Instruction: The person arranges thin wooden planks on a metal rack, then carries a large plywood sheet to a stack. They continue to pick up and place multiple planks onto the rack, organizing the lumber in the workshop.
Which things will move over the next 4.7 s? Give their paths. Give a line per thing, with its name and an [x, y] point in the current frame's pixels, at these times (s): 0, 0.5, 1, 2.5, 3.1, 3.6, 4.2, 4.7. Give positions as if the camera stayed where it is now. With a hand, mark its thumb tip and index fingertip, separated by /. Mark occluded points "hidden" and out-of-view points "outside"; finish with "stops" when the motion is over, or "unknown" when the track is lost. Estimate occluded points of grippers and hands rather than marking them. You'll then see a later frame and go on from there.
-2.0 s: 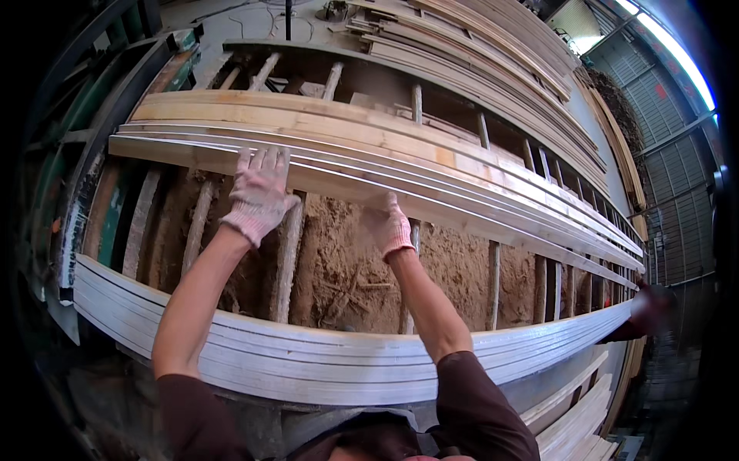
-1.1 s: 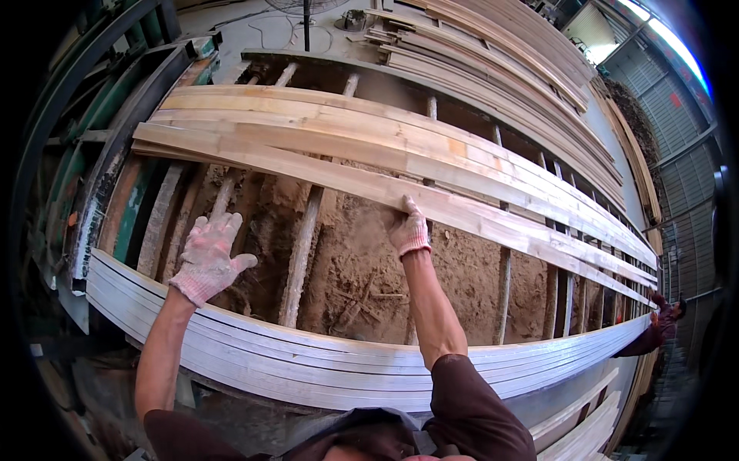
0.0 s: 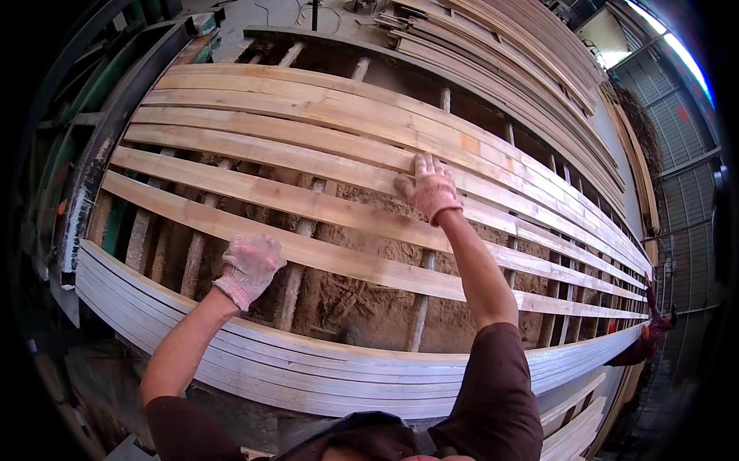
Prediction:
bundle of long wooden planks: [369, 228] [327, 218] [344, 134] hidden hidden hidden hidden hidden
bundle of long wooden planks: [346, 364] [346, 364] [346, 364] [333, 242] [342, 213] [340, 178] [344, 205] [333, 223]
left hand: [280, 264]/[271, 253] [286, 220]/[282, 217] [281, 261]/[261, 247] [279, 255]/[259, 188] [286, 227]/[266, 167] [240, 266]/[209, 213] [187, 358]/[143, 328] [176, 391]/[153, 379]
right hand: [400, 177]/[424, 154] [390, 251]/[402, 240] [411, 179]/[424, 172] [387, 227]/[385, 233] [388, 238]/[372, 231] [395, 194]/[382, 187] [384, 247]/[378, 248] [373, 275]/[373, 282]

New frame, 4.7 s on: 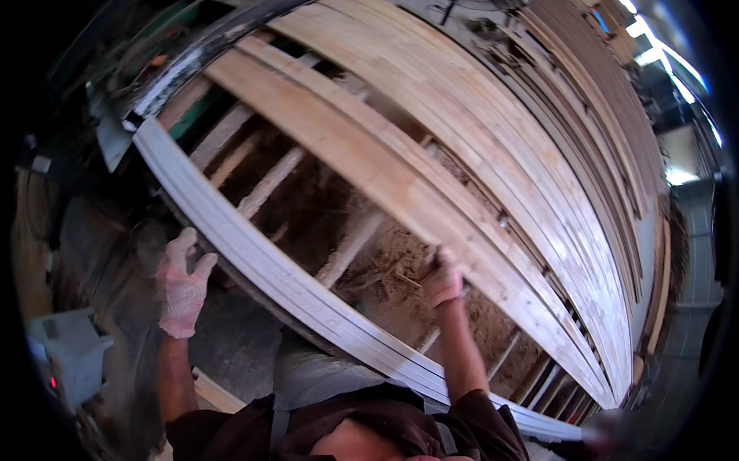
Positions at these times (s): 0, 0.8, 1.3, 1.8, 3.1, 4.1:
bundle of long wooden planks: [341, 323] [329, 297] [398, 253] [409, 230] [365, 235] [344, 260]
left hand: [212, 261]/[197, 237] [301, 302]/[292, 298] [354, 245]/[341, 238] [372, 214]/[358, 210] [325, 311]/[324, 301] [263, 360]/[262, 361]
right hand: [440, 245]/[437, 251] [394, 310]/[384, 327] [389, 338]/[379, 336] [445, 269]/[436, 260] [429, 307]/[422, 306] [344, 355]/[351, 339]

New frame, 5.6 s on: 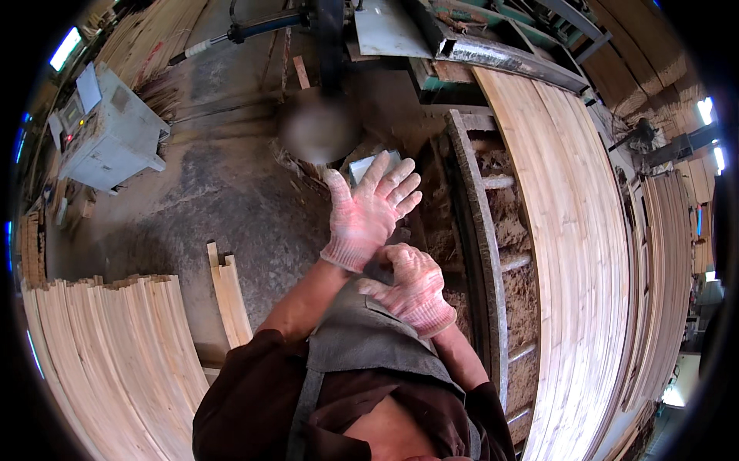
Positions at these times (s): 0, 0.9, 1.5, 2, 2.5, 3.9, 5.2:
left hand: [322, 175]/[391, 154] [349, 180]/[371, 160] [336, 156]/[364, 152] [355, 155]/[372, 155] [306, 286]/[305, 287] [287, 256]/[287, 258] [292, 260]/[297, 268]
right hand: [360, 281]/[384, 257] [376, 280]/[386, 279] [366, 261]/[367, 252] [342, 278]/[338, 270] [438, 250]/[432, 253] [433, 319]/[433, 316] [428, 304]/[425, 303]

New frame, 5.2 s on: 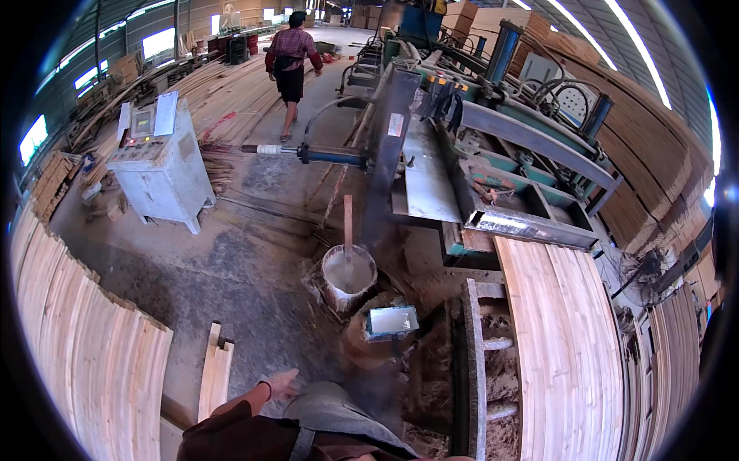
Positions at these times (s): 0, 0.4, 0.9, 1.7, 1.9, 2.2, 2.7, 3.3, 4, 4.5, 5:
left hand: [296, 373]/[296, 381] [278, 371]/[281, 385] [276, 360]/[282, 368] [271, 391]/[276, 393] [284, 426]/[289, 429] outside outside outside unknown
right hand: [411, 442]/[409, 441] [405, 446]/[405, 440] [398, 385]/[396, 388] [390, 399]/[386, 402] [391, 444]/[386, 446] outside outside outside outside outside [405, 455]/[402, 445]

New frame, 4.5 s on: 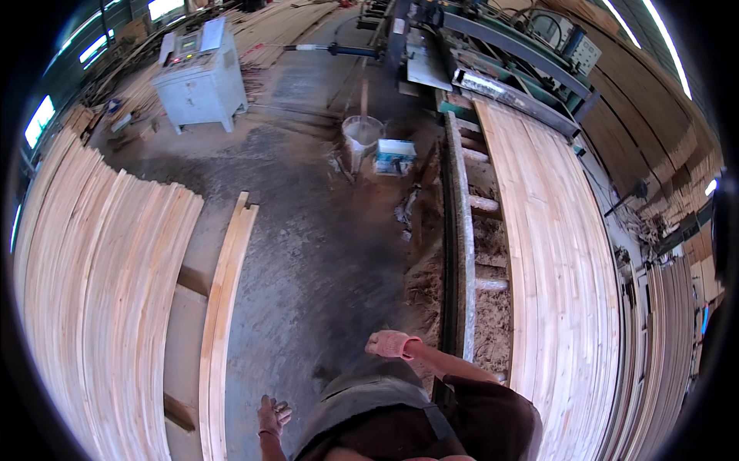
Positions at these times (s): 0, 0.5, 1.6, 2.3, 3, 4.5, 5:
short flat pale bar: hidden hidden [453, 95] [460, 83] [459, 80] hidden hidden
left hand: [266, 396]/[278, 400] [300, 337]/[308, 348] [323, 197]/[320, 216] [376, 122]/[377, 120] [451, 14]/[446, 3] [264, 127]/[264, 134] [228, 118]/[231, 127]
right hand: [369, 349]/[372, 348] [401, 199]/[399, 198] [455, 100]/[463, 101] [458, 106]/[466, 108] [488, 201]/[491, 210] [329, 124]/[331, 129] [288, 51]/[288, 52]

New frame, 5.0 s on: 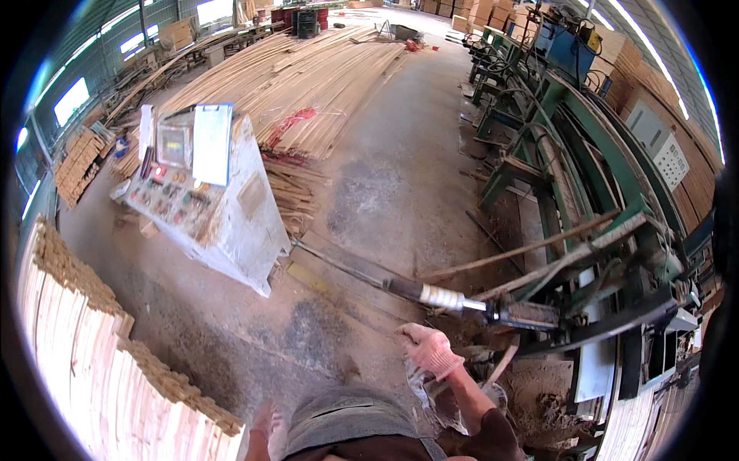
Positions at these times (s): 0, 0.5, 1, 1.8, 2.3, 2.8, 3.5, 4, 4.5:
left hand: [273, 400]/[280, 404] [263, 283]/[269, 291] [308, 171]/[312, 180] [356, 83]/[357, 86] [374, 71]/[372, 73] [387, 58]/[385, 59] [402, 40]/[402, 42] [412, 41]/[411, 42] [432, 40]/[431, 40]
right hand: [403, 339]/[402, 332] [373, 270]/[377, 276] [403, 186]/[406, 192] [414, 110]/[416, 114] [414, 74]/[416, 77] [421, 52]/[421, 55] [427, 38]/[428, 41] [437, 33]/[438, 35] [454, 38]/[454, 40]

